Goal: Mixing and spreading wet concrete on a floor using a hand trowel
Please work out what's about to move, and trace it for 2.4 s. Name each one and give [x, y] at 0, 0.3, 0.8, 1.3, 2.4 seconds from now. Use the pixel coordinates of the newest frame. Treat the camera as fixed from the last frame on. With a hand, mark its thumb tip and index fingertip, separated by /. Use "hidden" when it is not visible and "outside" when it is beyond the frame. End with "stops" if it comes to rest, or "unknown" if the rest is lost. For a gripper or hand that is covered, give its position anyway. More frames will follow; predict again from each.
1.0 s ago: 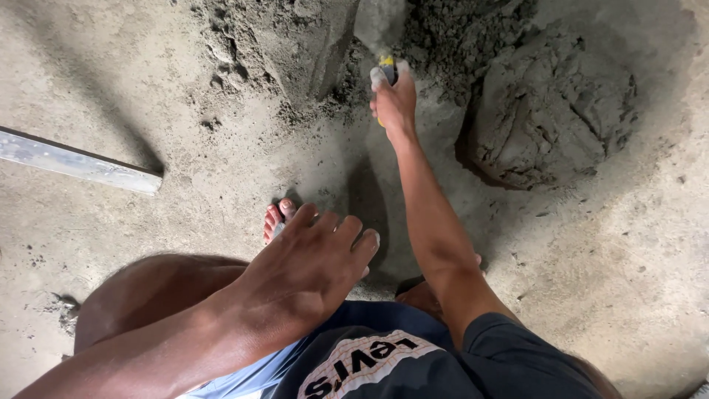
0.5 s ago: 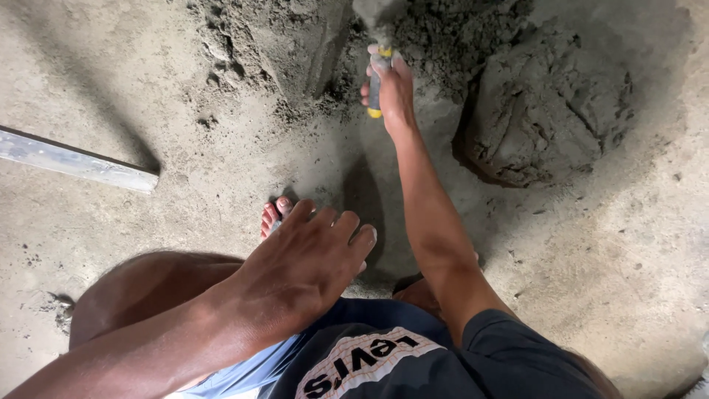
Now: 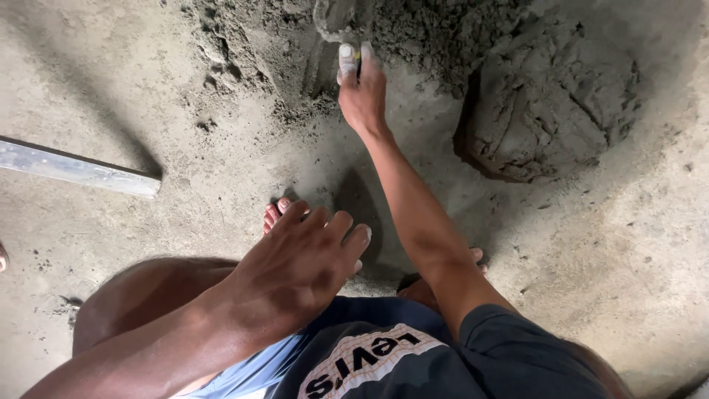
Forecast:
hand trowel with yellow and black handle: [348, 42] [347, 47] [348, 48] [356, 39] [367, 25]
left hand: [358, 262]/[358, 248] [361, 256]/[359, 243] [364, 244]/[369, 223] [367, 247]/[366, 237] [361, 215]/[358, 212]
right hand: [346, 61]/[349, 51] [354, 66]/[354, 59] [356, 69]/[349, 58] [362, 40]/[351, 48] [370, 25]/[368, 50]

